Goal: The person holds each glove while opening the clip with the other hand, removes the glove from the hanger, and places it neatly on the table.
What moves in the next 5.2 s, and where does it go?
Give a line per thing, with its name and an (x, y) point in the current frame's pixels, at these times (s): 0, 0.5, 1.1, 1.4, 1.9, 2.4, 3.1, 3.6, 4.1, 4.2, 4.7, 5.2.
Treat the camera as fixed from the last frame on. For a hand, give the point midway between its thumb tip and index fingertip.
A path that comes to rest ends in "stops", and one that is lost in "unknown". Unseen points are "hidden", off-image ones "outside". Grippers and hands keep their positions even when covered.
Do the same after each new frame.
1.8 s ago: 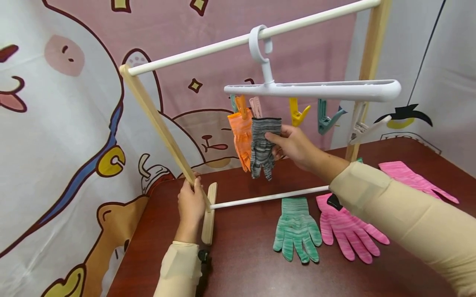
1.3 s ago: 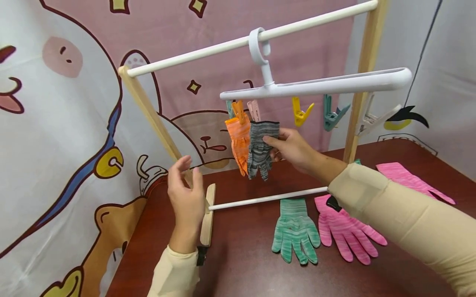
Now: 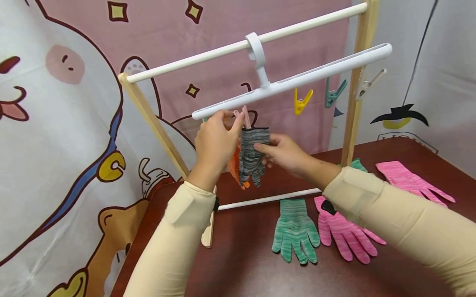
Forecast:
gray striped glove: (252, 155) (250, 158) (249, 159) (248, 162) (254, 165) (258, 165) (266, 167) (266, 172) (265, 177) (264, 178) (261, 189) (253, 210)
white clip hanger: (266, 90) (265, 91) (264, 92) (258, 95) stops
pink clip: (245, 117) (245, 119) (243, 120) (237, 121) (235, 123) (241, 115) stops
left hand: (244, 113) (248, 119) (245, 119) (240, 118) (239, 119) (231, 115) (184, 161) (190, 174) (195, 182) stops
right hand: (259, 146) (257, 148) (257, 149) (257, 154) (260, 156) (266, 156) (273, 158) (273, 164) (273, 168) (273, 170) (276, 179) (261, 195)

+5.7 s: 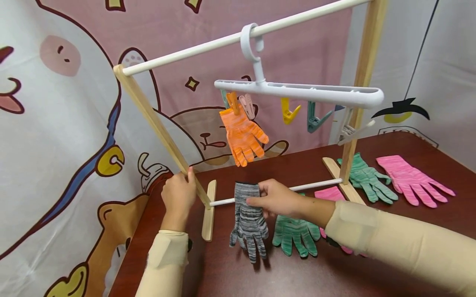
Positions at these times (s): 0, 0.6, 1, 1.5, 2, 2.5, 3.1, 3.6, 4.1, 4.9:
gray striped glove: (249, 221) (246, 226) (250, 226) (251, 230) (252, 231) (251, 234) stops
left hand: (196, 178) (196, 178) (196, 178) (196, 179) (195, 178) (196, 178) (195, 178) (197, 180) (214, 166) (241, 128)
right hand: (257, 204) (253, 208) (258, 204) (260, 213) (264, 206) (262, 208) (263, 197) (265, 169) (271, 153) (279, 137)

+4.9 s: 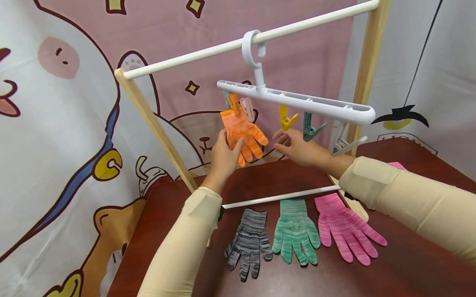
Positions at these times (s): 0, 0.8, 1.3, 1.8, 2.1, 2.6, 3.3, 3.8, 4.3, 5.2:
orange glove: (243, 136) (246, 146) (238, 151) (235, 158) (235, 161) (235, 166) (239, 171) (242, 173) (240, 177) (237, 181)
white clip hanger: (262, 92) (262, 92) (262, 92) (262, 92) (262, 92) (262, 92) (269, 89) stops
orange clip: (234, 105) (234, 105) (234, 105) (234, 105) (234, 105) (216, 131) (222, 130) stops
left hand: (241, 133) (243, 139) (241, 139) (237, 144) (237, 146) (239, 152) (243, 159) (245, 159) (243, 160) (241, 165)
right hand: (279, 143) (270, 137) (257, 147) (245, 145) (240, 139) (231, 132) (229, 133) (232, 130) stops

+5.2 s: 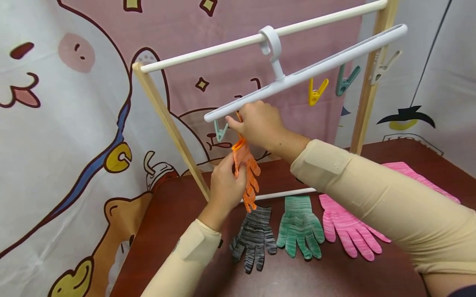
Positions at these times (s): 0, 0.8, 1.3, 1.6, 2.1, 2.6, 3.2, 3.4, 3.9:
orange glove: (247, 172) (244, 173) (241, 176) (239, 179) (237, 181) (234, 188) (208, 203) (197, 207) (183, 227)
orange clip: (239, 118) (231, 113) stops
left hand: (249, 160) (247, 159) (243, 162) (240, 164) (239, 168) (236, 175) (207, 185) (195, 190) (186, 207)
right hand: (241, 123) (244, 125) (293, 145) (339, 155) (364, 157) stops

